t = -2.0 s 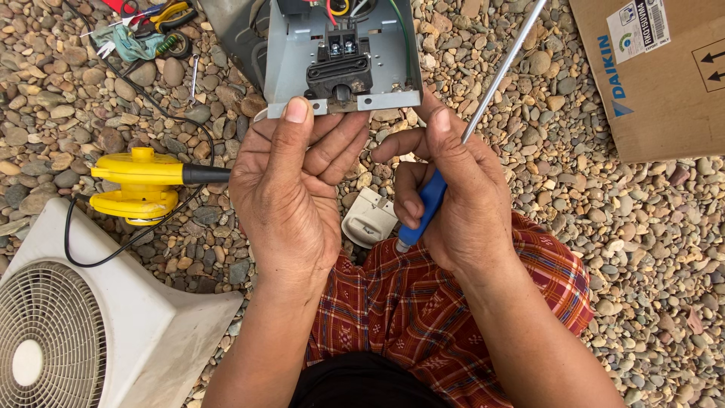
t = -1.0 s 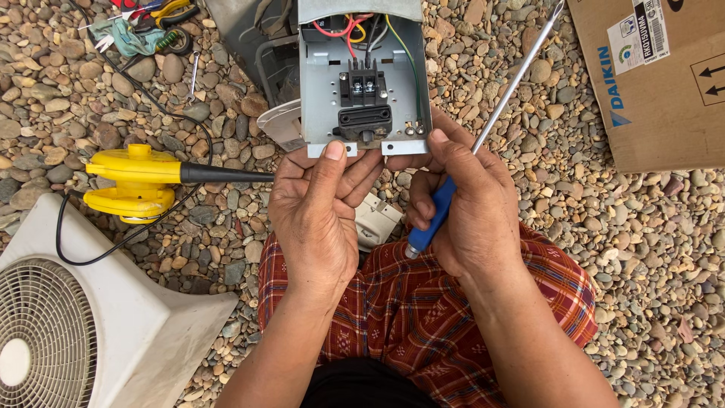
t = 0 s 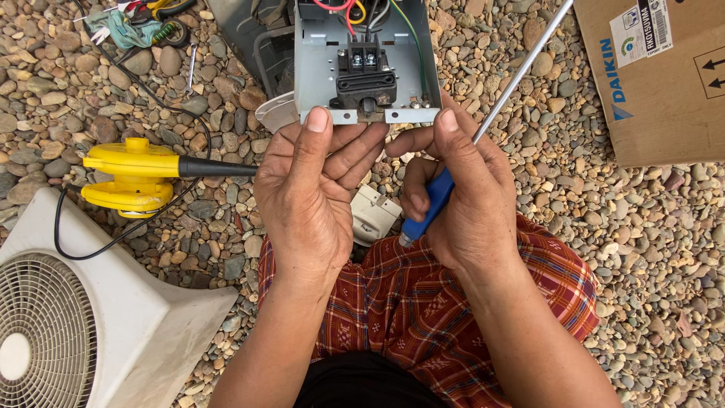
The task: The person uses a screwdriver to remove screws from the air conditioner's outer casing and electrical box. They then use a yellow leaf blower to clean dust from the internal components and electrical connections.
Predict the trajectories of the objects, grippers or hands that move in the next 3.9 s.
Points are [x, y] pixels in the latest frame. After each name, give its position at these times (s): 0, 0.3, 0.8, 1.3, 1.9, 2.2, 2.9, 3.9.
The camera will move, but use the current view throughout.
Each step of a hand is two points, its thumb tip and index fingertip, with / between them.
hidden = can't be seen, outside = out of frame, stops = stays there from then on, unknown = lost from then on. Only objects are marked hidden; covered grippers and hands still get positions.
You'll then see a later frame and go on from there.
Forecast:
blue-handled screwdriver: [462, 161] [467, 159] [480, 150] [472, 149] [446, 157] [456, 147] [470, 144] [473, 244]
grey metal electrical box: [365, 43] [370, 31] [375, 42] [371, 61] [378, 75] [398, 67] [391, 69] [382, 72]
left hand: [313, 118]/[332, 121] [320, 102]/[337, 110] [335, 121]/[339, 129] [341, 149]/[342, 144] [348, 168]/[344, 158] [350, 169]/[346, 156] [333, 170]/[347, 162] [373, 210]/[358, 156]
right hand: [454, 115]/[429, 81] [461, 111]/[424, 76] [468, 124]/[434, 84] [453, 141]/[420, 101] [447, 147]/[433, 124] [456, 139]/[443, 123] [473, 136]/[467, 133] [456, 250]/[449, 215]

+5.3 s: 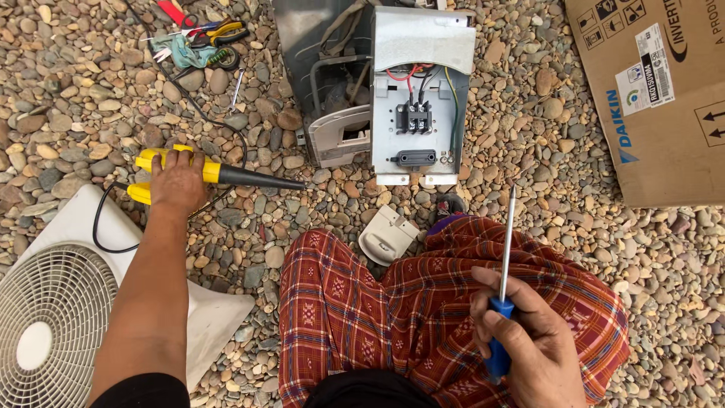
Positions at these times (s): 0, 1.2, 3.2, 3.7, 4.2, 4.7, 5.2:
blue-handled screwdriver: [503, 289] [418, 354] hidden [355, 218] [356, 210] stops
yellow leaf blower: [185, 173] [240, 310] [422, 390] outside outside outside outside
grey metal electrical box: [419, 97] [419, 97] [419, 97] [397, 93] [402, 97] [406, 107] [411, 122]
left hand: [204, 189]/[196, 146] [245, 348]/[238, 312] unknown
right hand: [491, 315]/[481, 274] [422, 371]/[410, 366] [441, 407]/[439, 377] outside outside outside outside

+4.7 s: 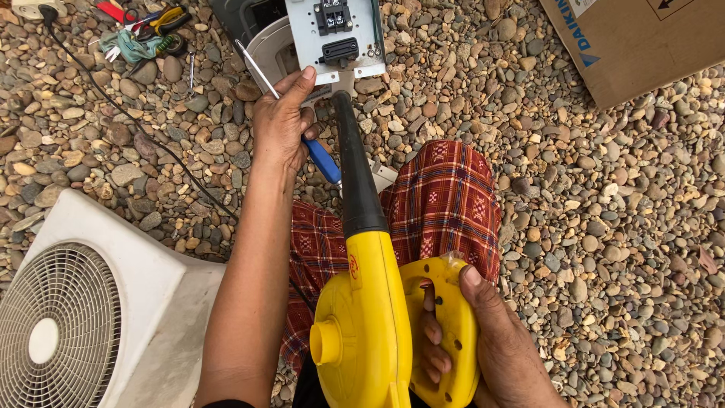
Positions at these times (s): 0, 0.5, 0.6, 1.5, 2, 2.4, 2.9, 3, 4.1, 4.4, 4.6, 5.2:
blue-handled screwdriver: [293, 120] [291, 116] [292, 115] [310, 162] [342, 213] [301, 183] [304, 133] [303, 133] [304, 129] [301, 128] [302, 125] [276, 87]
yellow leaf blower: [379, 315] [383, 308] [383, 307] [402, 287] [415, 260] [424, 273] [400, 199] [397, 197] [393, 192] [391, 192] [390, 186] [373, 204]
grey metal electrical box: [335, 27] [335, 31] [337, 30] [342, 35] [342, 35] [342, 35] [331, 69] [328, 69] [329, 71] [331, 73] [332, 72] [348, 66]
left hand: [310, 72]/[310, 74] [308, 69]/[309, 71] [309, 69]/[308, 71] [327, 111]/[328, 120] [368, 163]/[385, 175] [340, 139]/[322, 135] [317, 76]/[318, 80] [316, 75]/[317, 79] [315, 73]/[319, 78] [312, 73]/[316, 79] [313, 72]/[317, 78] [306, 73]/[318, 73]
right hand: [472, 267]/[431, 302] [475, 268]/[431, 294] [475, 265]/[429, 292] [490, 252]/[443, 275] [486, 249]/[455, 268] [516, 258]/[464, 261] [506, 151]/[446, 171] [503, 147]/[443, 169] [508, 142]/[441, 163] [512, 144]/[444, 168] [513, 138]/[443, 172] [487, 138]/[420, 179]

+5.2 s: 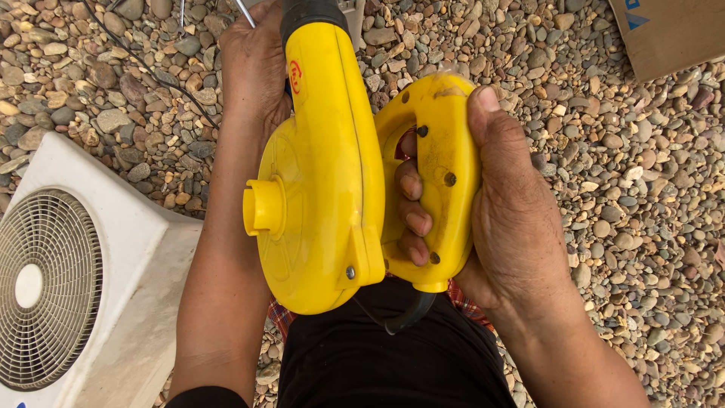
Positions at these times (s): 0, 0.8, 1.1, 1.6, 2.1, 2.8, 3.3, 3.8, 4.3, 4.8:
blue-handled screwdriver: [249, 20] [246, 16] [247, 18] [272, 64] [271, 58] [246, 17] [246, 19] [246, 20] [271, 59] [250, 23]
yellow leaf blower: [346, 172] [334, 174] [348, 157] [371, 147] [363, 152] [336, 162] [331, 170] [345, 163] [358, 158] [338, 167]
left hand: [286, 3]/[303, 6] [283, 6]/[295, 6] outside/[300, 7] outside/[300, 8] outside/[302, 10] [288, 10]/[300, 6] [290, 18]/[295, 10] outside/[302, 12] stops
right hand: [500, 91]/[408, 144] [476, 90]/[397, 142] [512, 84]/[419, 132] [548, 79]/[445, 124] [538, 81]/[437, 128] [493, 82]/[416, 109] [487, 84]/[406, 110] [511, 86]/[421, 130] [532, 85]/[434, 135] [506, 93]/[412, 145]

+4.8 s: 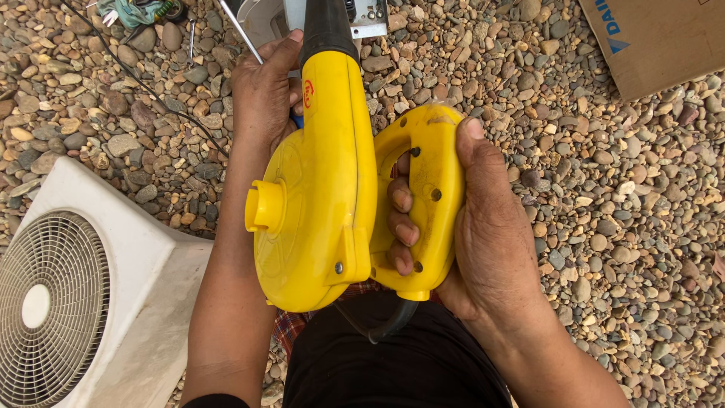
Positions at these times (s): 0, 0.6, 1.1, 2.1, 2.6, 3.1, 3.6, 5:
blue-handled screwdriver: [258, 59] [255, 57] [281, 98] [255, 59] [277, 95] [253, 59] [150, 93] [170, 156]
yellow leaf blower: [340, 187] [342, 205] [402, 325] [329, 220] [347, 203] [374, 285] [231, 176] [334, 193]
grey metal electrical box: [360, 14] [359, 15] [333, 12] [360, 20] [318, 19] [339, 12] [336, 4] [336, 4]
left hand: [295, 36]/[302, 43] [294, 40]/[305, 46] [298, 39]/[303, 45] [290, 52]/[299, 54] [295, 39]/[302, 48] [296, 39]/[300, 46] [187, 82]/[208, 87] [169, 101]/[174, 108]
right hand: [484, 123]/[405, 167] [490, 139]/[406, 177] [557, 288]/[470, 270] [485, 145]/[396, 188] [504, 150]/[417, 184] [503, 244]/[423, 263] [329, 84]/[288, 130] [410, 136]/[377, 160]

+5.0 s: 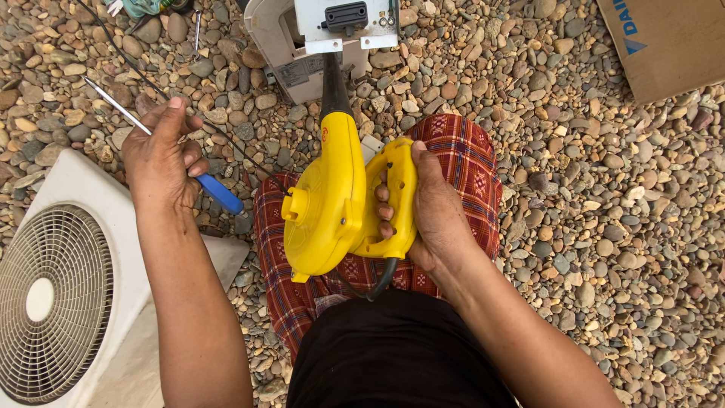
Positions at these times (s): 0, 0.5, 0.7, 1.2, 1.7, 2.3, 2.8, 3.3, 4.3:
blue-handled screwdriver: [176, 155] [210, 165] [224, 171] [231, 179] [221, 185] [180, 233] [186, 166] [214, 165] [394, 166]
yellow leaf blower: [342, 198] [337, 178] [334, 177] [312, 190] [314, 198] [204, 199] [185, 174] [201, 170] [222, 102]
left hand: [176, 100]/[181, 106] [214, 110]/[218, 116] [231, 119]/[234, 122] [241, 132]/[245, 133] [231, 137]/[234, 138] [212, 189]/[200, 193] [206, 151]/[188, 168] [234, 157]/[213, 169] [331, 85]/[392, 85]
right hand: [423, 143]/[387, 166] [420, 133]/[383, 150] [419, 131]/[384, 146] [394, 133]/[362, 158] [395, 144]/[362, 167] [229, 169]/[214, 179] [268, 174]/[270, 160] [370, 171]/[363, 169] [439, 214]/[425, 173]

